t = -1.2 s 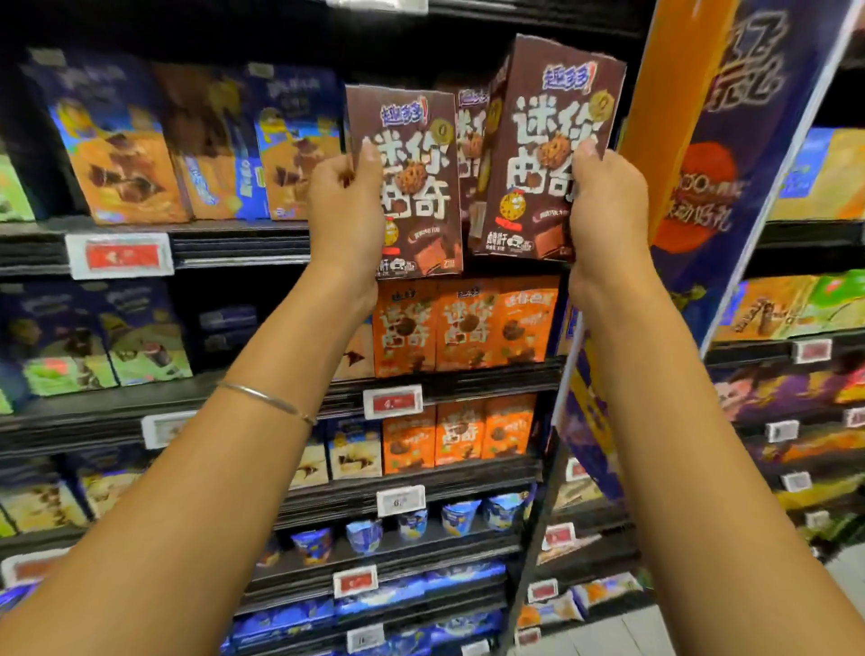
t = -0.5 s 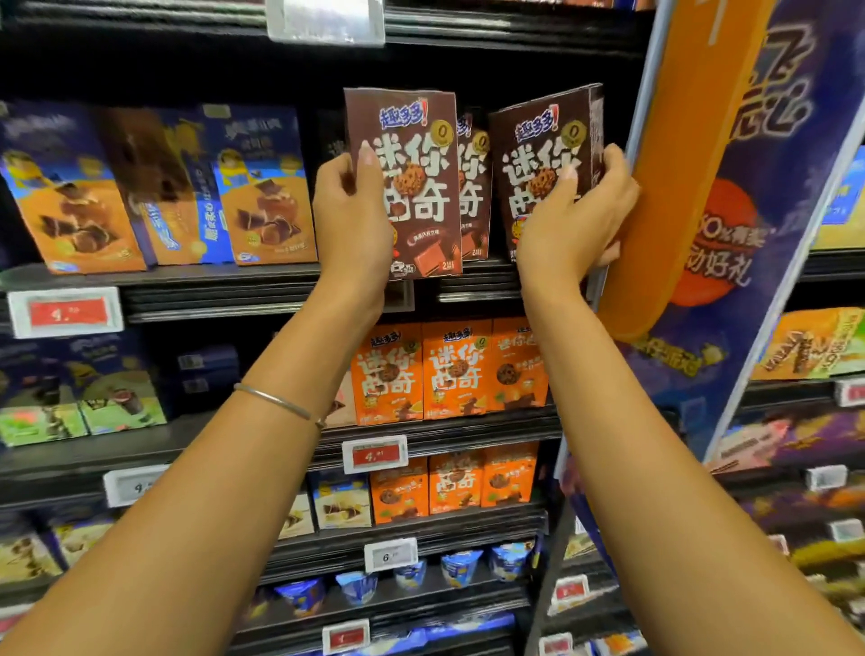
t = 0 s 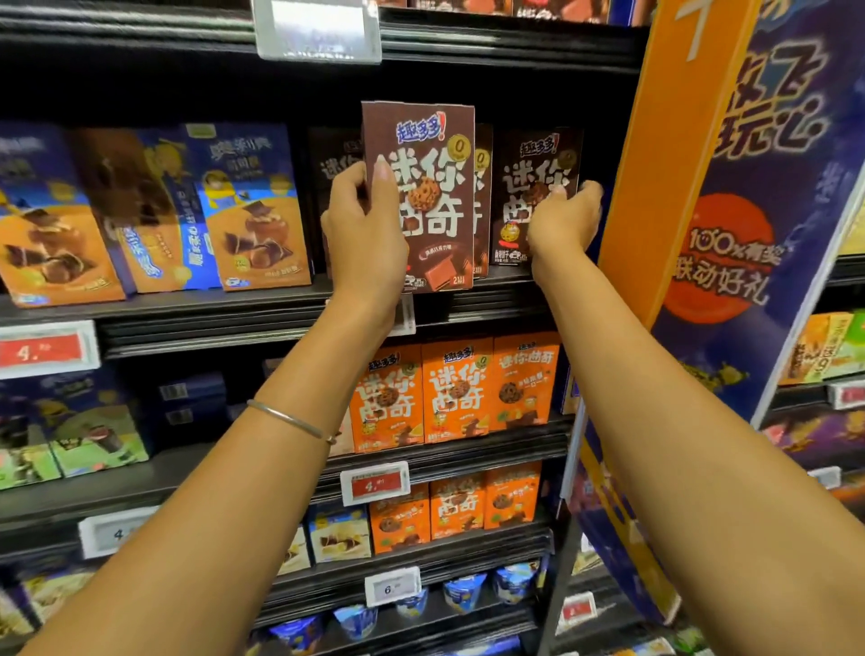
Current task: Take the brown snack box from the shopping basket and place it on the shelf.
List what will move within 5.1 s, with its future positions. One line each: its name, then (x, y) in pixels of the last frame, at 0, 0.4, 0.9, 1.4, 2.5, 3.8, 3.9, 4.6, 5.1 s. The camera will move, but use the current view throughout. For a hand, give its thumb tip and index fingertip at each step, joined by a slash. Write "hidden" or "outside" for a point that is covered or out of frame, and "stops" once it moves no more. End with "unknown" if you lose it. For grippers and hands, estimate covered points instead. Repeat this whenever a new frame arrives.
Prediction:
brown mini cookie box: (535, 197) (524, 193) hidden hidden hidden hidden hidden hidden (547, 171)
brown mini cookie box: (420, 196) (430, 198) (495, 172) (545, 194) (528, 198) (530, 195) (527, 196) (510, 199) (500, 199)
brown mini cookie box: (481, 200) (481, 200) (463, 200) (449, 200) (389, 203) (423, 202) (423, 202) (425, 202) (413, 203)
left hand: (373, 161)/(374, 168) (384, 170)/(385, 173) (441, 148)/(432, 141) (469, 237)/(403, 175) (388, 238)/(336, 194) (422, 233)/(372, 195) (422, 234)/(374, 197) (419, 244)/(377, 193) (310, 241)/(160, 172)
right hand: (564, 190)/(582, 181) (550, 207)/(557, 198) (521, 178)/(549, 154) (561, 198)/(605, 170) (545, 216)/(564, 193) (520, 221)/(564, 189) (518, 219)/(561, 188) (500, 220)/(537, 191) (468, 216)/(531, 189)

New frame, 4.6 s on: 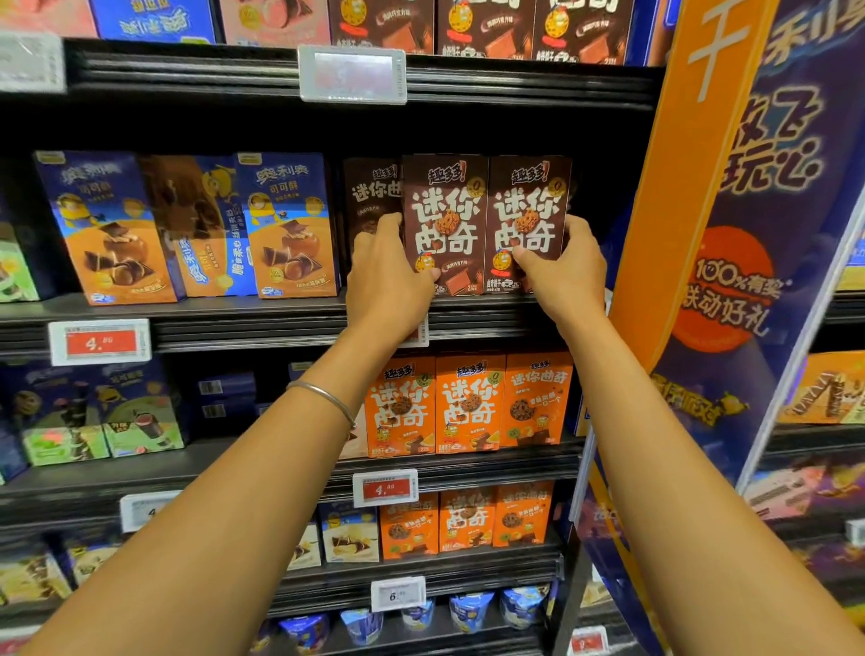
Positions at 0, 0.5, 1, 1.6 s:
brown mini cookie box: (527, 223) (517, 223) (509, 223) (502, 224)
brown mini cookie box: (445, 225) (434, 225) (434, 225) (422, 225)
left hand: (437, 264)/(401, 215) (338, 257)/(213, 194) (339, 257)/(247, 202) (417, 261)/(375, 232)
right hand: (516, 243)/(554, 216) (485, 239)/(548, 214) (479, 238)/(541, 215) (499, 233)/(523, 222)

